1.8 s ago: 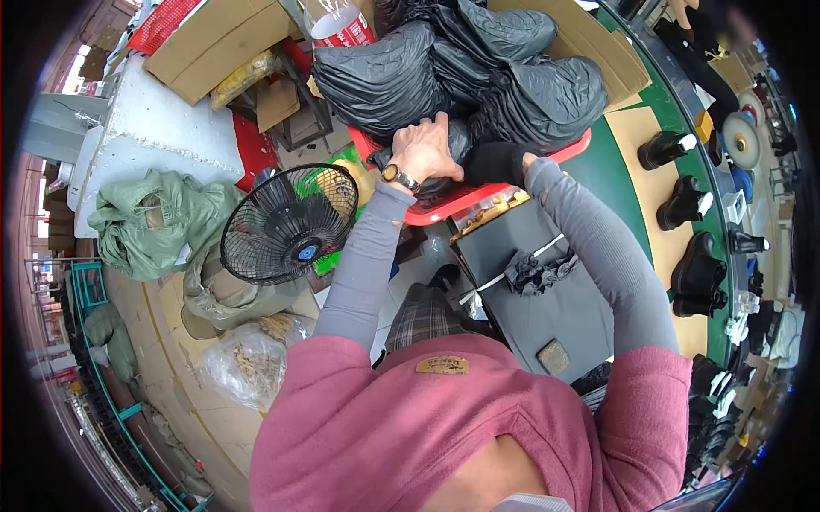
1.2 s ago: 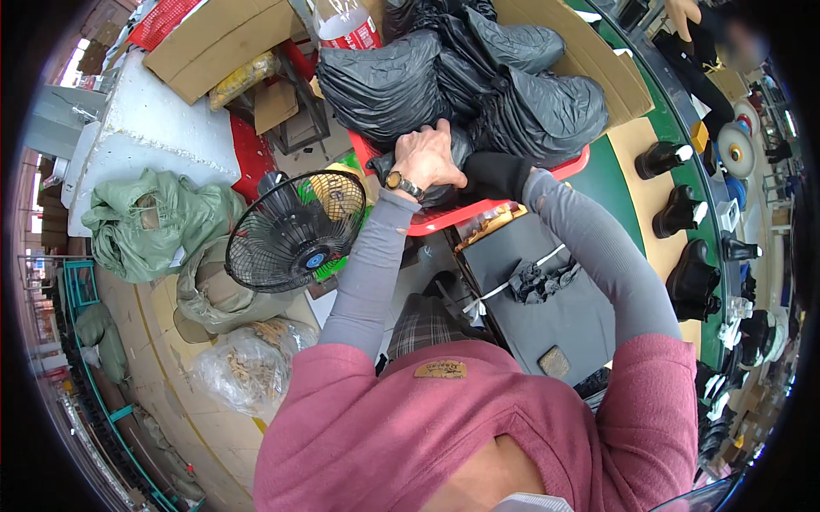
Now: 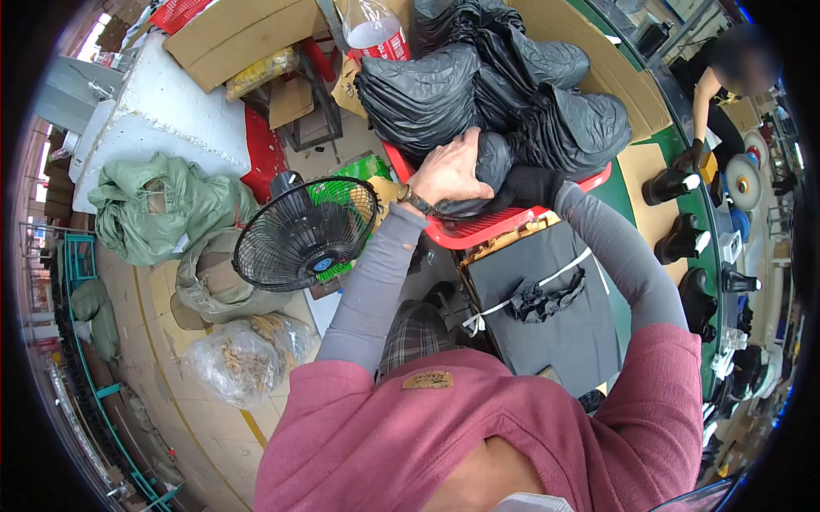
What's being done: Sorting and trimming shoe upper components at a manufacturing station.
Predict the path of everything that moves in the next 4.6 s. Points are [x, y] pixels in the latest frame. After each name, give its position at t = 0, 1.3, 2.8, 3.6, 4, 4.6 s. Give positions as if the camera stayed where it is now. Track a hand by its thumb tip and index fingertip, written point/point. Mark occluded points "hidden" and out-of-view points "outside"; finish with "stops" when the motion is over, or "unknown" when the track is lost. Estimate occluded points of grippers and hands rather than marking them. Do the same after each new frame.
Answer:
small black plastic-wrapped bundle: [477, 170] [458, 195] [467, 182] [473, 192] [467, 191] [478, 201]
left hand: [488, 191]/[472, 130] [535, 221]/[571, 133] [438, 150]/[459, 152] [454, 194]/[449, 162] [453, 182]/[450, 186] [540, 304]/[554, 257]
right hand: [491, 214]/[474, 191] [520, 204]/[510, 171] [469, 197]/[475, 148] [470, 195]/[469, 173] [470, 193]/[473, 187] [542, 305]/[555, 289]

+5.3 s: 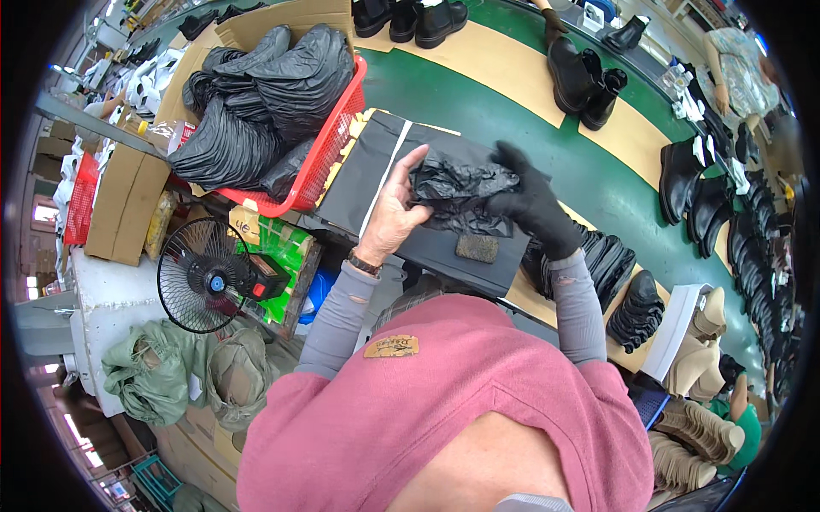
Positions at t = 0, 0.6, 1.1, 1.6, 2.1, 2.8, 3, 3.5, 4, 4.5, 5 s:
crumpled black plastic bag: [461, 189] [454, 195] [433, 201] [452, 197] [458, 203] [445, 204] stops
small grey rectangular block: [477, 247] [477, 247] [477, 247] hidden hidden [450, 205] stops
left hand: [430, 214]/[427, 149] [431, 196]/[436, 138] [406, 227]/[396, 220] [432, 229]/[419, 171] [433, 237]/[416, 168] [427, 194]/[393, 129] [283, 114]/[229, 107] [229, 133]/[206, 127] [260, 83]/[227, 68] [566, 179]/[583, 153] [594, 291]/[619, 271]
right hand: [488, 188]/[492, 160] [472, 192]/[461, 177] [484, 225]/[475, 211] [487, 265]/[484, 231] [530, 239]/[523, 222] [448, 240]/[455, 186] [481, 213]/[476, 158] [713, 238]/[649, 279] [750, 328]/[756, 299] [689, 313]/[692, 298] [593, 288]/[612, 275]

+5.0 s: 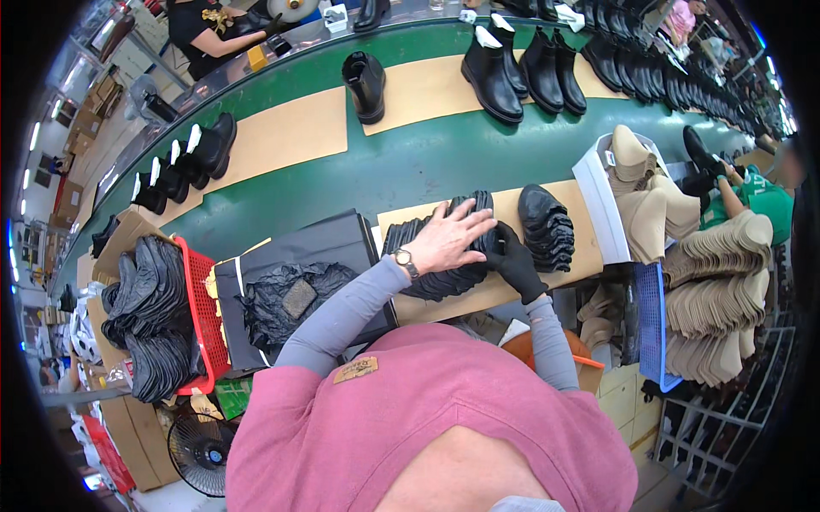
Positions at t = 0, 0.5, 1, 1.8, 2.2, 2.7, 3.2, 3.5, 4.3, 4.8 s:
beige shoe insert in black plastic cover: [488, 220] [488, 220] [488, 220] [488, 220] [491, 206] [484, 245] [349, 180] [311, 178] [196, 226] [212, 282]
orange cardboard shoebox: [583, 371] [583, 371] [583, 371] [583, 371] [583, 371] [583, 371] [548, 404] [556, 400] [514, 221] [289, 266]
orange-handled scissors: hidden hidden hidden hidden hidden hidden [542, 404] [545, 402] [512, 235] [296, 292]
left hand: [479, 258]/[489, 220] [474, 263]/[484, 226] [472, 263]/[482, 225] [474, 264]/[482, 225] [474, 264]/[481, 226] [429, 235]/[461, 214] [328, 187]/[328, 170] [293, 180]/[294, 163] [179, 228]/[183, 213] [214, 280]/[213, 266]
right hand: [480, 253]/[496, 222] [493, 250]/[503, 229] [495, 253]/[508, 234] [501, 235]/[509, 220] [522, 226]/[522, 199] [528, 264]/[548, 245] [550, 425]/[572, 441] [562, 429]/[579, 429] [593, 263]/[594, 259] [348, 257]/[354, 242]

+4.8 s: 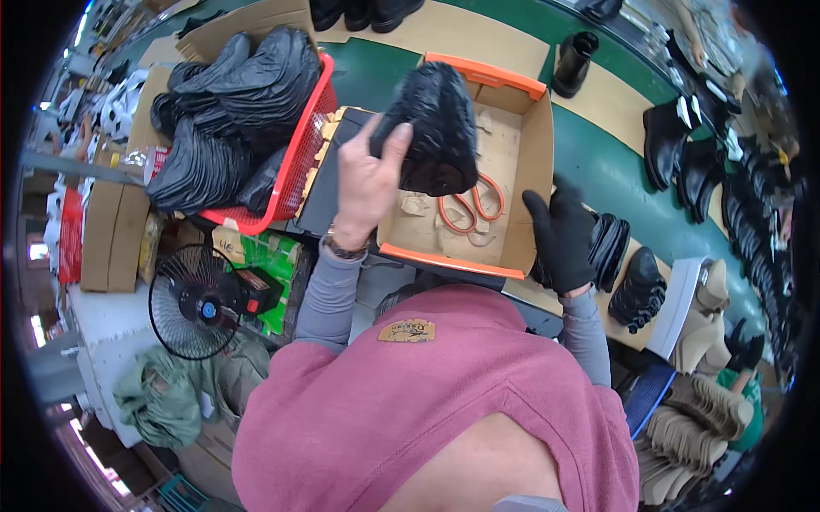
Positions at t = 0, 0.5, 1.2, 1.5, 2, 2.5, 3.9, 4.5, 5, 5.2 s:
beige shoe insert in black plastic cover: [433, 128] [474, 131] [491, 152] [498, 161] [489, 210] [472, 202] [485, 197] [479, 197] [469, 196] [472, 197]
left hand: [405, 124]/[406, 108] [446, 134]/[437, 96] [450, 169]/[484, 111] [435, 169]/[457, 115] [467, 204]/[468, 181] [423, 184]/[433, 166] [428, 202]/[455, 111] [414, 204]/[458, 120] [430, 197]/[449, 128] [419, 197]/[446, 126]
right hand: [529, 203]/[539, 194] [488, 148]/[507, 116] [504, 148]/[513, 122] [560, 112]/[565, 118] [527, 159]/[512, 141] [521, 162]/[511, 139] [517, 153]/[510, 145] [503, 172]/[497, 148] [492, 173]/[483, 150] [500, 172]/[494, 154]

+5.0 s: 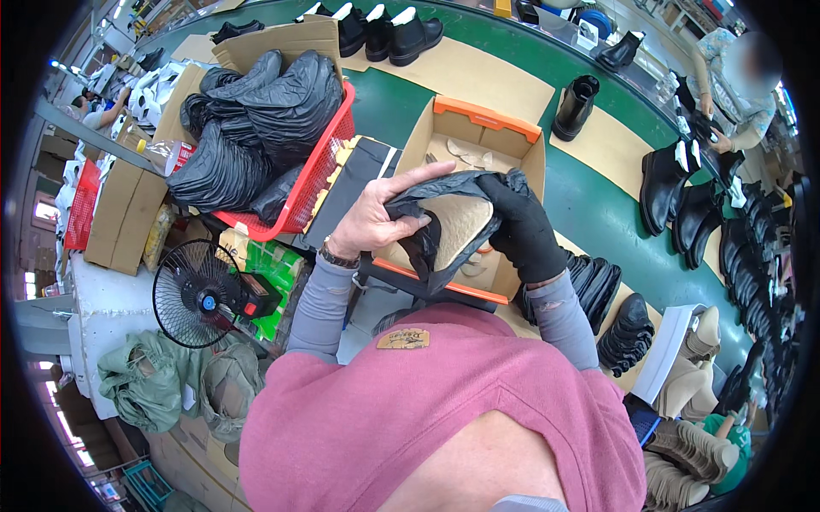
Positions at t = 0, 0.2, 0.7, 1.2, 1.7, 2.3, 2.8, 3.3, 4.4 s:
beige shoe insert in black plastic cover: [455, 227] [456, 227] [452, 227] [458, 231] [466, 235] [384, 166] [414, 175] [404, 197] [445, 221]
orange-handled scissors: [454, 225] [454, 225] [454, 225] [454, 225] [454, 225] [454, 225] [461, 216] [530, 213] [516, 252]
left hand: [422, 225]/[444, 165] [412, 223]/[441, 163] [420, 226]/[442, 160] [425, 229]/[452, 158] [434, 230]/[455, 143] [374, 166]/[371, 139] [384, 178]/[393, 147] [383, 180]/[391, 160] [408, 210]/[429, 181]
right hand: [481, 208]/[474, 187] [486, 207]/[482, 191] [471, 217]/[468, 197] [468, 211]/[461, 185] [472, 197]/[465, 184] [469, 197]/[465, 176] [474, 231]/[476, 210] [518, 261]/[507, 252] [515, 303]/[511, 271]

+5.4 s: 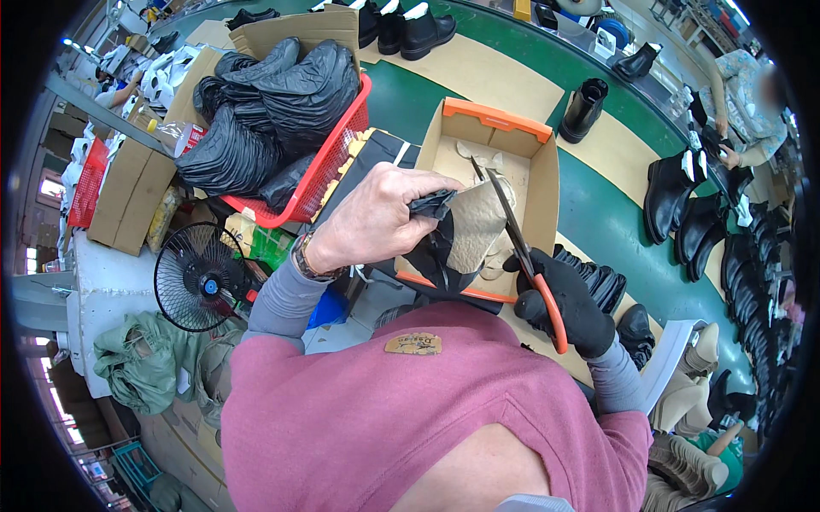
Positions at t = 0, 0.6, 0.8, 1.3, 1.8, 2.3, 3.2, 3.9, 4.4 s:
beige shoe insert in black plastic cover: [464, 233] [460, 234] [454, 239] [461, 242] [452, 244] [456, 246] [455, 230] [488, 219] [517, 173]
orange-handled scissors: [525, 260] [524, 256] [521, 259] [524, 263] [511, 261] [507, 252] [495, 262] stops
left hand: [431, 220]/[458, 192] [431, 217]/[449, 191] [435, 216]/[441, 198] [435, 224]/[446, 201] [436, 223]/[442, 203] [450, 228]/[453, 216] [435, 221]/[470, 193] [415, 212]/[458, 136] [451, 182]/[497, 140]
right hand: [510, 308]/[516, 270] [504, 312]/[524, 284] [501, 316]/[523, 287] [519, 316]/[511, 279] [494, 308]/[513, 294] [494, 305]/[491, 287] [483, 221]/[477, 210] [578, 197]/[565, 179] [536, 207]/[543, 163]

